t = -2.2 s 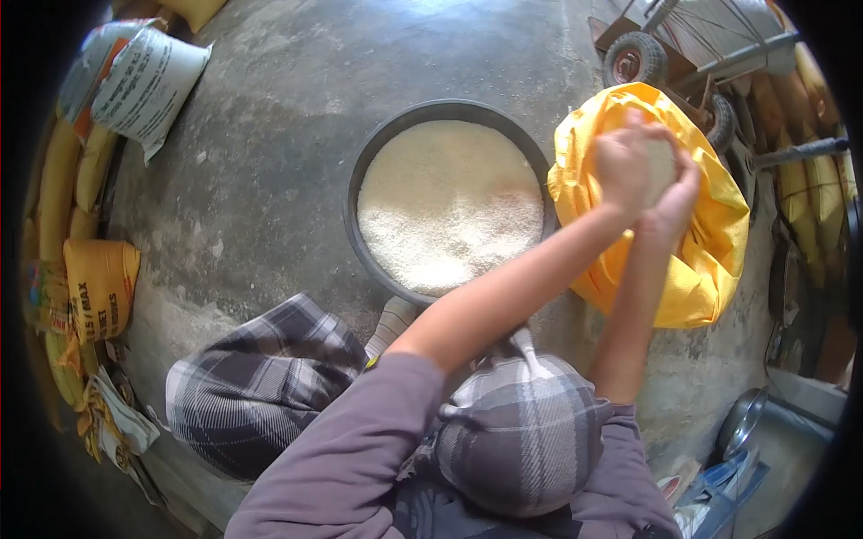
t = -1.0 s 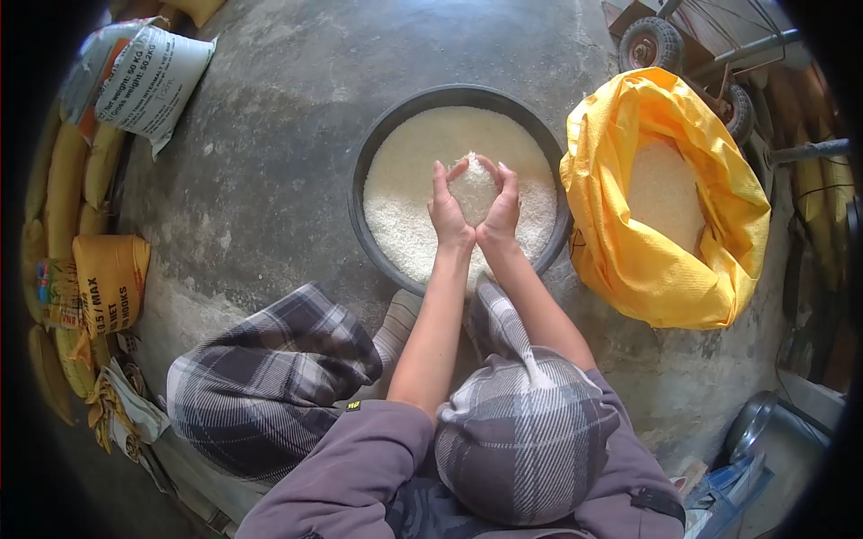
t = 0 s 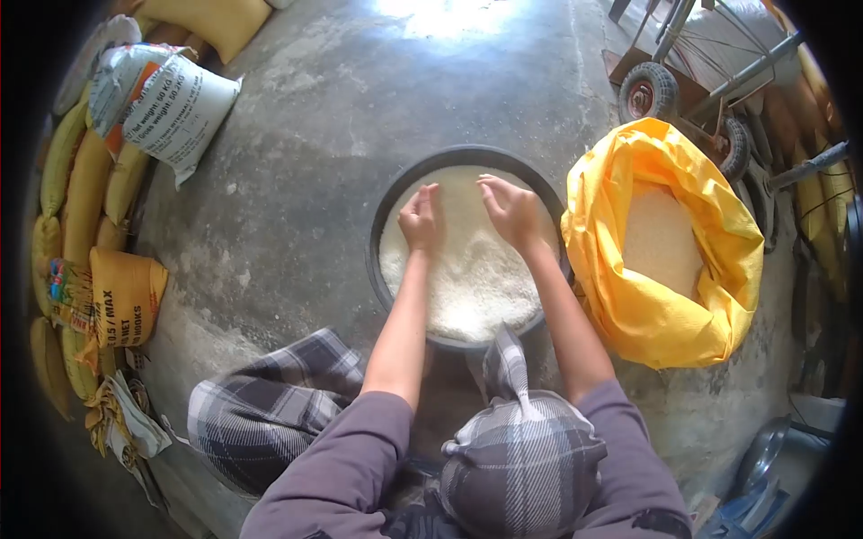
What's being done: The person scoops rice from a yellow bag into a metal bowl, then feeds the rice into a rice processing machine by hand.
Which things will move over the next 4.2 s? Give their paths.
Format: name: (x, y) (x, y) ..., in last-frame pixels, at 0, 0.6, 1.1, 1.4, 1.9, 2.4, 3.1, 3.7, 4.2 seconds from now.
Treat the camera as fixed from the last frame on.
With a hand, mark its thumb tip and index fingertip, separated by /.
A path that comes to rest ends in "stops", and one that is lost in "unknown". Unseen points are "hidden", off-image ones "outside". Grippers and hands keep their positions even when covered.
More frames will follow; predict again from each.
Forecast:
yellow woven sack: (662, 245) (662, 245) (662, 245) (662, 245) (666, 248) (688, 249) (683, 231) (687, 231) (677, 236)
left hand: (422, 188)/(432, 184) (451, 207)/(477, 204) (506, 174)/(545, 182) (691, 188)/(691, 195) (595, 181)/(577, 194) (643, 190)/(647, 201) (649, 319)/(656, 302) (700, 351)/(708, 344) (462, 242)/(454, 227)
right hand: (493, 185)/(491, 176) (510, 208)/(491, 202) (591, 199)/(566, 186) (715, 207)/(700, 210) (604, 186)/(622, 204) (655, 206)/(655, 220) (792, 211)/(793, 206) (808, 206)/(810, 200) (503, 240)/(505, 235)

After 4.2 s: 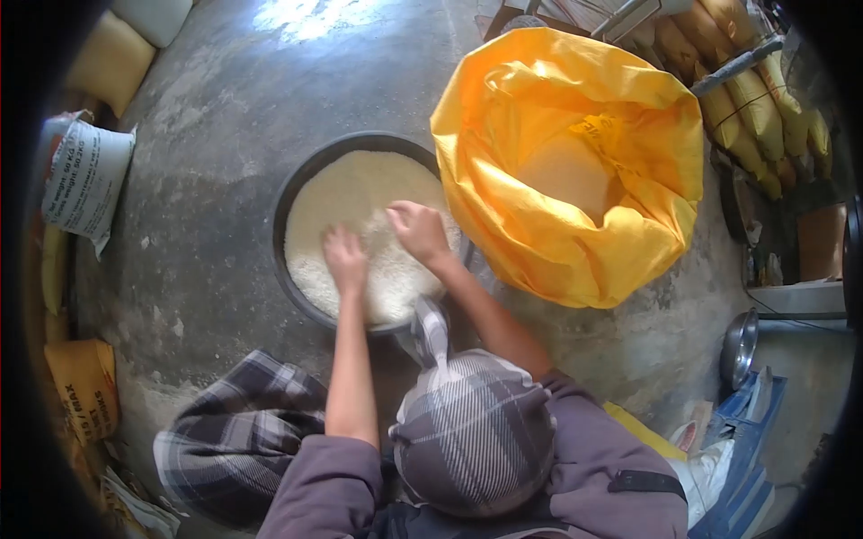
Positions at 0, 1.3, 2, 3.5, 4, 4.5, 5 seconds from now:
left hand: (358, 229)/(348, 218) (361, 108)/(407, 110) (301, 179)/(316, 167) (338, 232)/(356, 216) (349, 236)/(364, 223) (326, 214)/(348, 196) (319, 201)/(342, 181)
right hand: (391, 214)/(394, 210) (459, 115)/(424, 108) (446, 197)/(444, 187) (404, 211)/(376, 205) (398, 221)/(371, 216) (402, 195)/(372, 187) (405, 182)/(372, 173)

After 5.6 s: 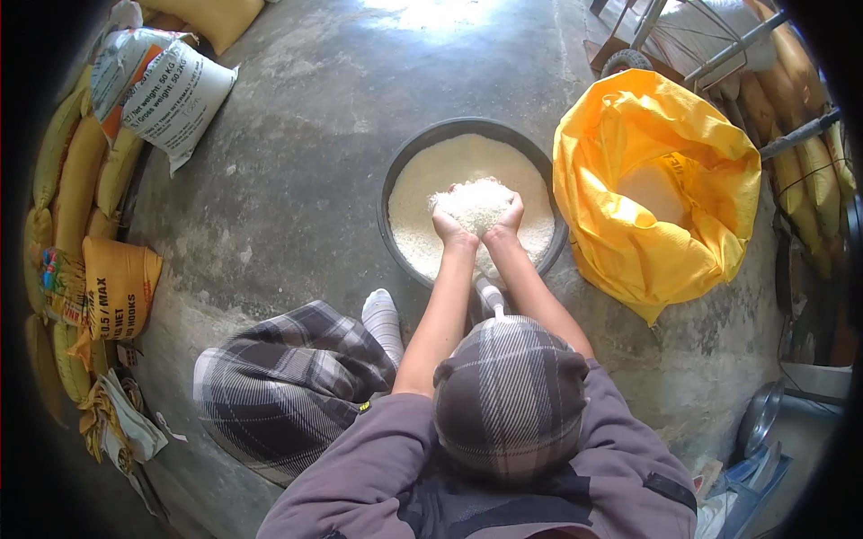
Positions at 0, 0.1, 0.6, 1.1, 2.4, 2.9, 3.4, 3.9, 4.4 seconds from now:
left hand: (443, 191)/(456, 181) (443, 192)/(456, 183) (464, 141)/(491, 131) (690, 158)/(672, 158) (452, 177)/(472, 173) (593, 101)/(620, 112) (484, 120)/(503, 119) (447, 160)/(457, 158) (446, 176)/(473, 174)
right hand: (509, 187)/(490, 176) (508, 189)/(489, 179) (541, 145)/(517, 131) (693, 154)/(684, 156) (503, 178)/(485, 174) (653, 134)/(632, 120) (572, 136)/(579, 122) (483, 161)/(479, 161) (504, 176)/(487, 172)

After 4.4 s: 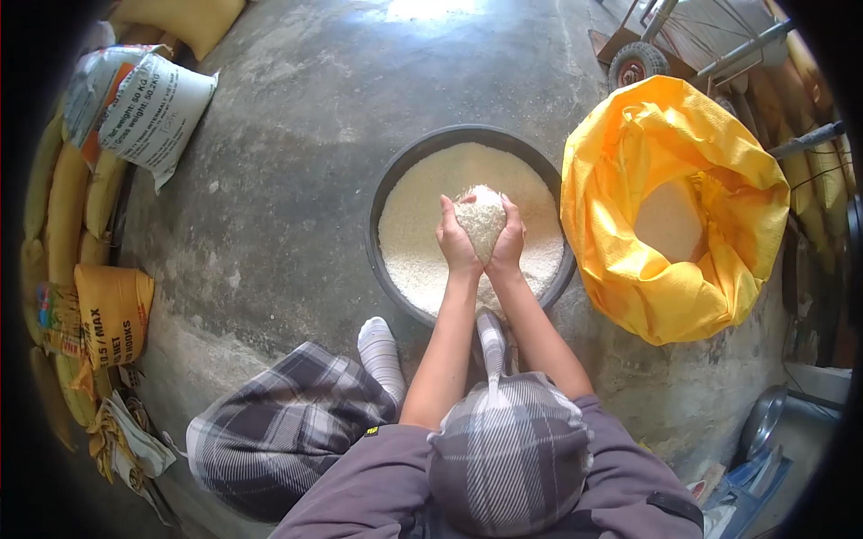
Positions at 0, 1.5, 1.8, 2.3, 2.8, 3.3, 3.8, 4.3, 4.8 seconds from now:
left hand: (440, 202)/(471, 197) (444, 238)/(470, 235) (439, 244)/(462, 238) (441, 241)/(463, 237) (440, 236)/(462, 233) (448, 213)/(474, 210) (679, 138)/(686, 164) (422, 199)/(438, 210) (439, 221)/(461, 214)
right hand: (507, 200)/(487, 195) (504, 237)/(489, 236) (496, 238)/(483, 239) (495, 239)/(480, 237) (495, 235)/(483, 235) (514, 214)/(495, 209) (719, 173)/(690, 157) (528, 186)/(528, 173) (488, 214)/(472, 213)

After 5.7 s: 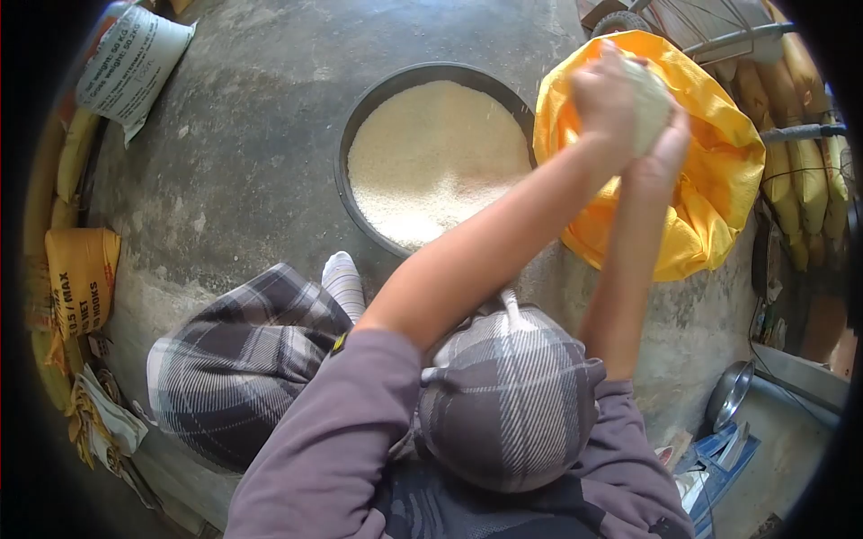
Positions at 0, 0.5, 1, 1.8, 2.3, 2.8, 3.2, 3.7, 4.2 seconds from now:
left hand: (606, 46)/(637, 68) (496, 58)/(521, 61) (389, 106)/(392, 100) (413, 138)/(437, 134) (418, 129)/(446, 121) (639, 64)/(659, 87) (562, 75)/(572, 82) (410, 161)/(420, 160) (404, 134)/(432, 130)
right hand: (669, 97)/(648, 76) (616, 86)/(625, 81) (447, 91)/(447, 95) (474, 139)/(455, 132) (483, 129)/(461, 122) (689, 110)/(663, 87) (651, 106)/(661, 110) (453, 154)/(445, 156) (466, 134)/(443, 129)

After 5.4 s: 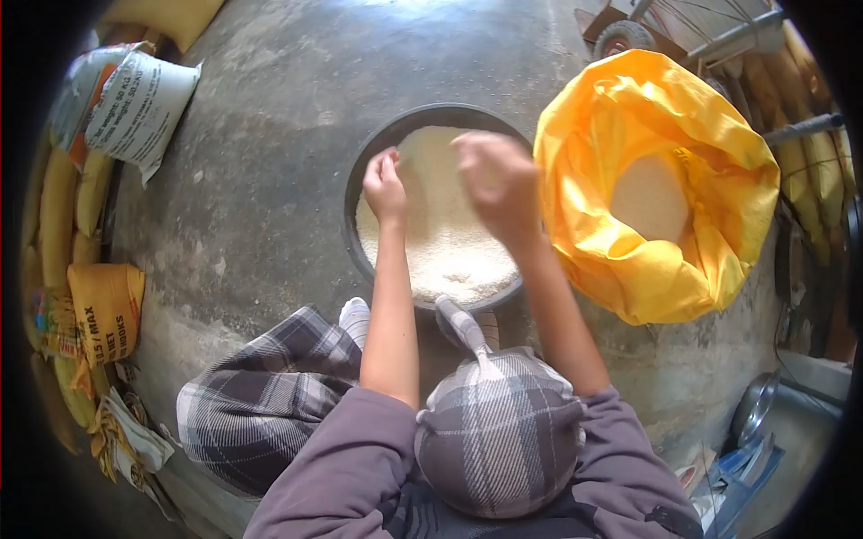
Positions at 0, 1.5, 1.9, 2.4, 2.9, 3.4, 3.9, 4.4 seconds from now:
round dark basin of rice: (444, 208) (444, 208) (444, 208) (444, 208) (446, 207) (413, 195) (442, 207) (452, 216)
left hand: (391, 155)/(401, 149) (542, 74)/(588, 88) (694, 180)/(687, 178) (377, 224)/(380, 200) (354, 220)/(342, 196) (337, 244)/(320, 223) (357, 235)/(343, 212) (402, 214)/(414, 206)
right hand: (481, 150)/(478, 144) (634, 117)/(604, 102) (709, 179)/(708, 184) (513, 231)/(514, 220) (531, 251)/(551, 241) (506, 197)/(518, 206) (537, 234)/(546, 234) (496, 207)/(494, 204)

